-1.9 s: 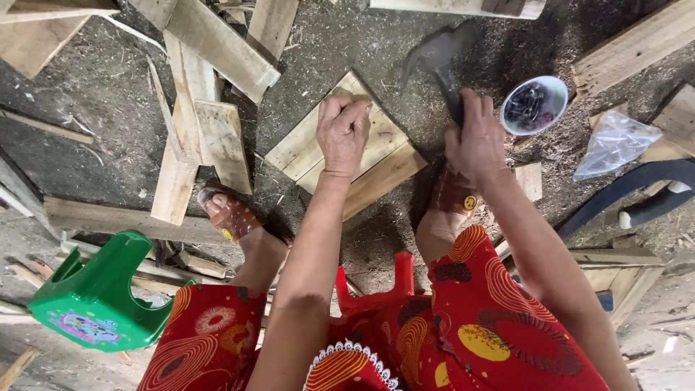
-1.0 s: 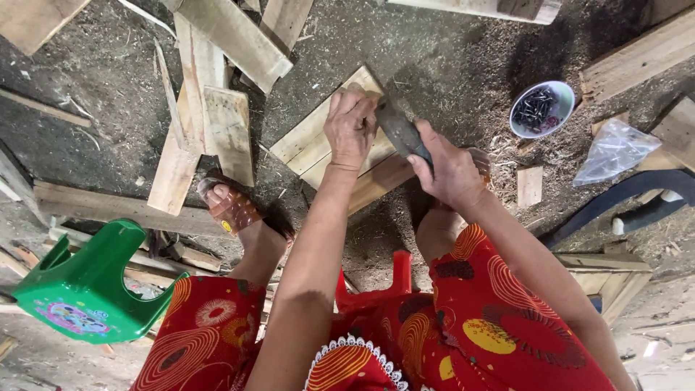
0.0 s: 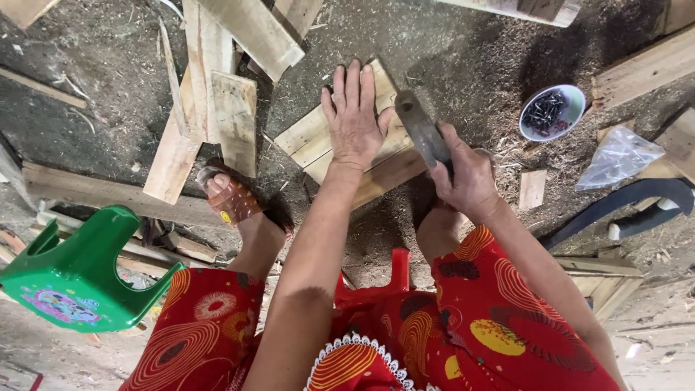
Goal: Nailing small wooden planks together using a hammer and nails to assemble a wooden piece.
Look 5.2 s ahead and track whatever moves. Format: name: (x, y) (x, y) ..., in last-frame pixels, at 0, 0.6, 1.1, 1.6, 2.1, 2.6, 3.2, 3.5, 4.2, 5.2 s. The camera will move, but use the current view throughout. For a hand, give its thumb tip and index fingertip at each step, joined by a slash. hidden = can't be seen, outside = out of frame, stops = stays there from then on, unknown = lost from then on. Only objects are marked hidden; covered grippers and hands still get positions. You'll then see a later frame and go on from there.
claw hammer: (426, 136) (417, 143) (416, 124) (451, 137) (421, 166) (431, 167) (409, 166) (410, 157) (414, 135) (424, 125)
left hand: (395, 109)/(365, 68) (391, 108)/(367, 66) (394, 105)/(369, 66) (391, 100)/(368, 64) (391, 110)/(356, 71) (395, 112)/(359, 70) (347, 112)/(357, 70) (360, 116)/(355, 72) (388, 119)/(357, 69) (393, 120)/(359, 72)
right hand: (436, 161)/(443, 122) (424, 157)/(428, 131) (431, 145)/(431, 109) (450, 160)/(451, 134) (434, 176)/(434, 140) (444, 164)/(451, 143) (421, 166)/(407, 147) (422, 163)/(412, 147) (427, 151)/(421, 126) (435, 145)/(431, 117)

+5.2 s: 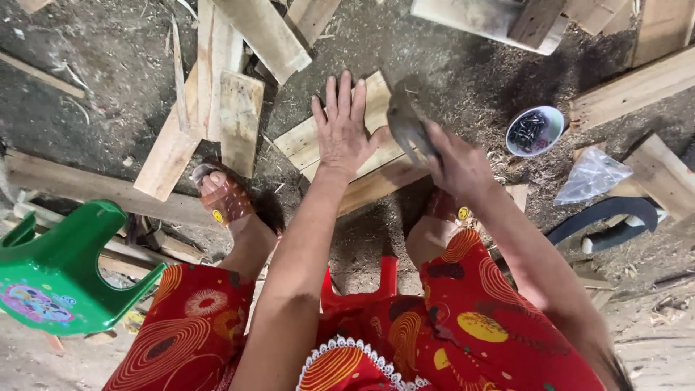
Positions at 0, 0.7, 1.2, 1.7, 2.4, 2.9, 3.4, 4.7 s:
claw hammer: (418, 135) (414, 139) (411, 134) (476, 156) (542, 205) (559, 213) stops
left hand: (389, 129)/(359, 82) (388, 136)/(360, 84) (390, 134)/(361, 83) (387, 122)/(360, 82) (386, 140)/(378, 112) (389, 208)/(380, 165) (324, 196)/(310, 189) (335, 212)/(322, 203)
right hand: (427, 155)/(425, 128) (421, 165)/(422, 130) (421, 162)/(419, 123) (457, 183)/(462, 178) (524, 218)/(553, 204) (463, 187)/(466, 170) (418, 161)/(422, 140) (424, 177)/(429, 168)

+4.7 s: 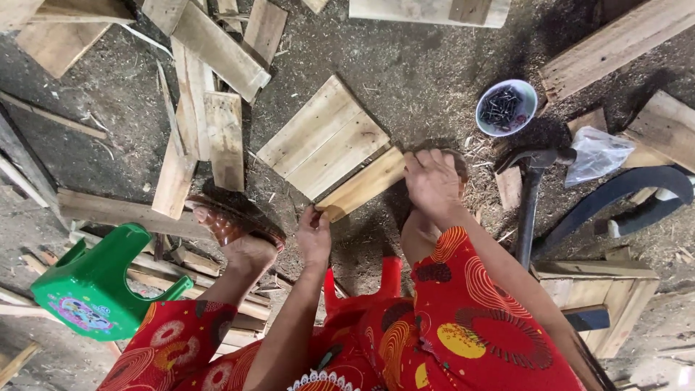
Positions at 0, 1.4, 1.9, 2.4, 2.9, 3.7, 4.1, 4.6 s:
claw hammer: (531, 193) (531, 193) (531, 193) (531, 193) (531, 193) (531, 193) (540, 182) (539, 182)
small nail: hidden hidden hidden hidden hidden (395, 200) (348, 142) (370, 123)
left hand: (326, 215)/(315, 208) (353, 208)/(345, 191) (357, 204)/(353, 187) (357, 206)/(355, 191) (355, 205)/(353, 191) (403, 192)/(409, 189) (351, 148)/(353, 146) (362, 125)/(366, 126)
right hand: (403, 172)/(408, 162) (490, 119)/(502, 96) (518, 106)/(515, 96) (501, 108)/(494, 100) (495, 102)/(496, 101) (404, 204)/(394, 199) (524, 184)/(552, 161) (528, 191)/(563, 167)

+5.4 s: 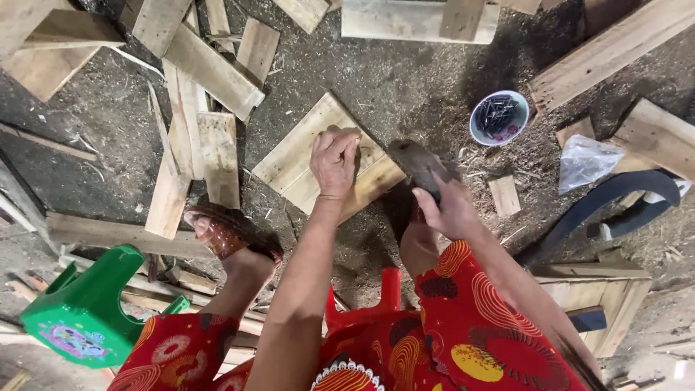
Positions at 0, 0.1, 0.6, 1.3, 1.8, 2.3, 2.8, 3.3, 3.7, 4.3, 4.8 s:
claw hammer: (421, 171) (412, 166) (387, 161) (361, 166) (364, 163) (365, 168) (371, 178) (382, 172) (386, 169) (370, 169) (353, 188)
left hand: (353, 139)/(357, 141) (355, 139)/(359, 141) (355, 141)/(356, 143) (350, 139)/(357, 139) (352, 141)/(353, 135) (357, 147)/(325, 121) (359, 148)/(328, 120) (356, 146)/(325, 120) (364, 147)/(323, 115) (358, 153)/(323, 122) (358, 151)/(323, 123)
right hand: (415, 191)/(425, 171) (405, 185)/(415, 158) (393, 182)/(400, 149) (387, 185)/(384, 151) (388, 181)/(385, 150) (389, 188)/(387, 153) (395, 191)/(390, 156) (401, 187)/(402, 154) (399, 188)/(403, 157) (389, 180)/(385, 152) (373, 195)/(362, 162)

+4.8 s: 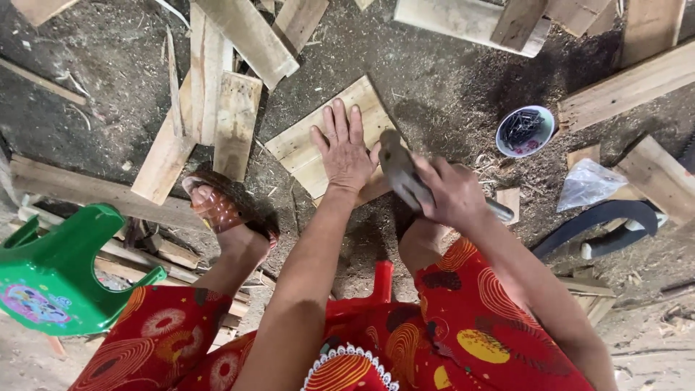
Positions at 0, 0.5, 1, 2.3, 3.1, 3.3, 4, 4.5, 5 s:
claw hammer: (410, 176) (423, 184) (400, 208) (414, 155) (426, 179) (422, 148) (414, 169) (401, 154) (404, 154)
right hand: (405, 185)/(400, 151) (423, 201)/(425, 163) (400, 212)/(382, 190) (417, 168)/(413, 152) (421, 192)/(424, 157) (416, 166)/(417, 130) (412, 189)/(414, 156) (402, 168)/(403, 134) (405, 175)/(403, 138)

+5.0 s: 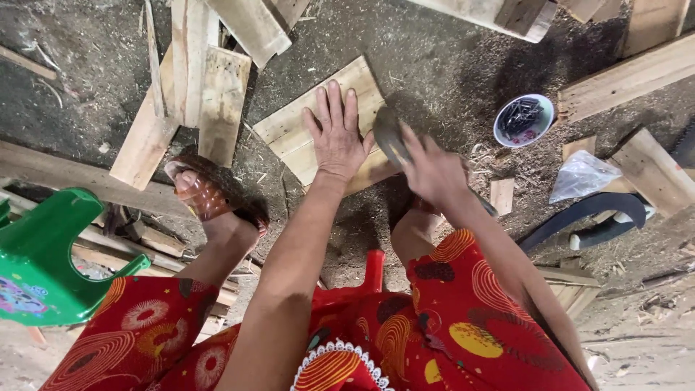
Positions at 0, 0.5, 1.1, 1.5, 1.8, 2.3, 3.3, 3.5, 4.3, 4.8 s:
claw hammer: (399, 144) (486, 166) (464, 165) (423, 160) (395, 134) (510, 183) (531, 208) (539, 209) (535, 204) (532, 200)
left hand: (379, 129)/(349, 90) (386, 117)/(353, 82) (358, 119)/(334, 72) (372, 135)/(328, 81) (368, 136)/(331, 85) (382, 173)/(358, 126) (505, 131)/(530, 132) (507, 127)/(527, 124) (521, 131)/(522, 129) (530, 117)/(527, 122)
right hand: (399, 166)/(398, 128) (462, 175)/(464, 163) (441, 181)/(449, 170) (421, 176)/(427, 148) (397, 153)/(400, 121) (495, 186)/(492, 181) (521, 207)/(536, 196) (530, 207)/(541, 196) (524, 206)/(560, 192) (522, 203)/(557, 188)

